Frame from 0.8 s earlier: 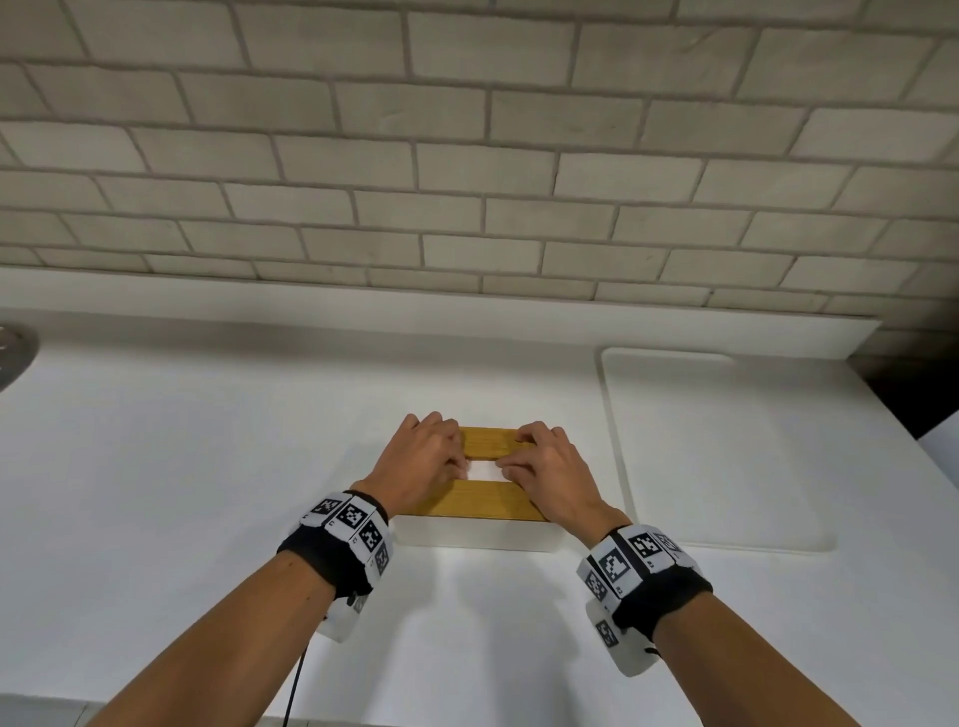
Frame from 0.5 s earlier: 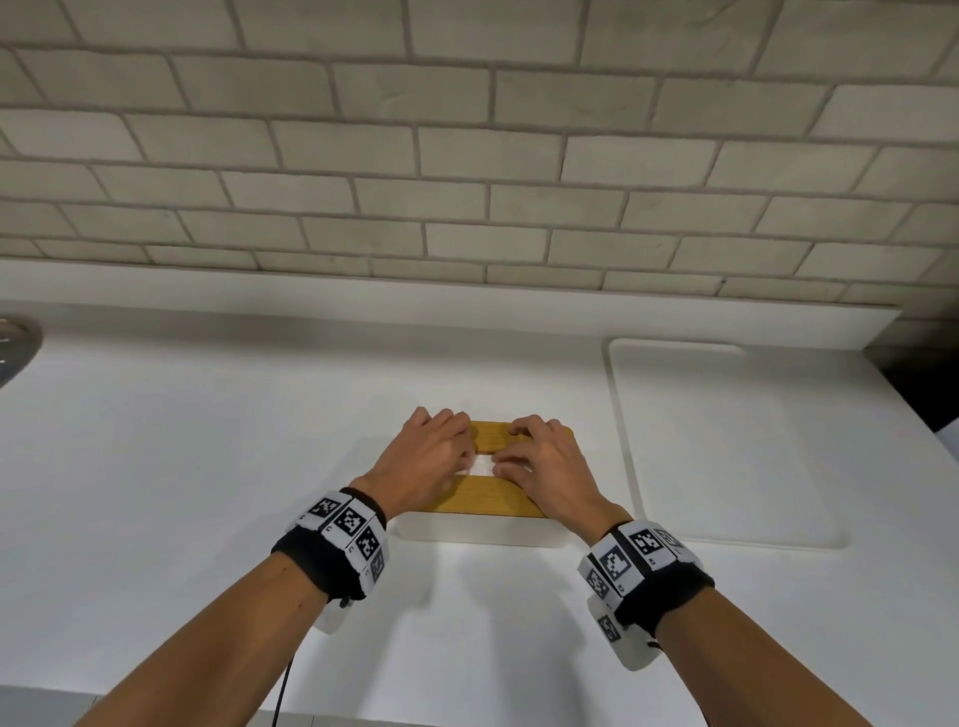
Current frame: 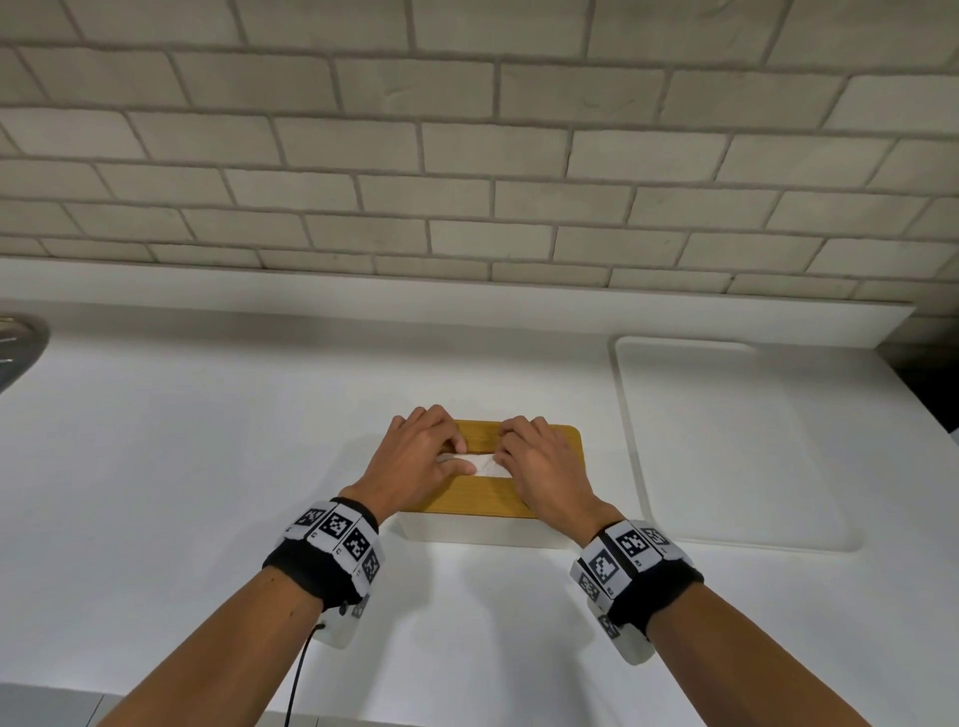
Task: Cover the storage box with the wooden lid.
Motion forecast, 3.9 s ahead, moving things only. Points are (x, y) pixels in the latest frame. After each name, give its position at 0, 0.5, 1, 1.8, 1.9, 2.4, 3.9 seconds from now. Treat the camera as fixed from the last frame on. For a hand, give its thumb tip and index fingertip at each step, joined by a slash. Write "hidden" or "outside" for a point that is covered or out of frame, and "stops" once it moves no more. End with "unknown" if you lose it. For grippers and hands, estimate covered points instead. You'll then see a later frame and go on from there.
left hand: (476, 462)/(463, 451) (473, 461)/(460, 453) (466, 450)/(462, 450) (463, 461)/(449, 453) (463, 452)/(451, 449) (466, 473)/(440, 453) (411, 454)/(406, 458)
right hand: (504, 459)/(501, 462) (517, 454)/(519, 453) (520, 451)/(524, 451) (520, 463)/(536, 455) (523, 457)/(537, 452) (523, 468)/(546, 452) (582, 484)/(576, 490)

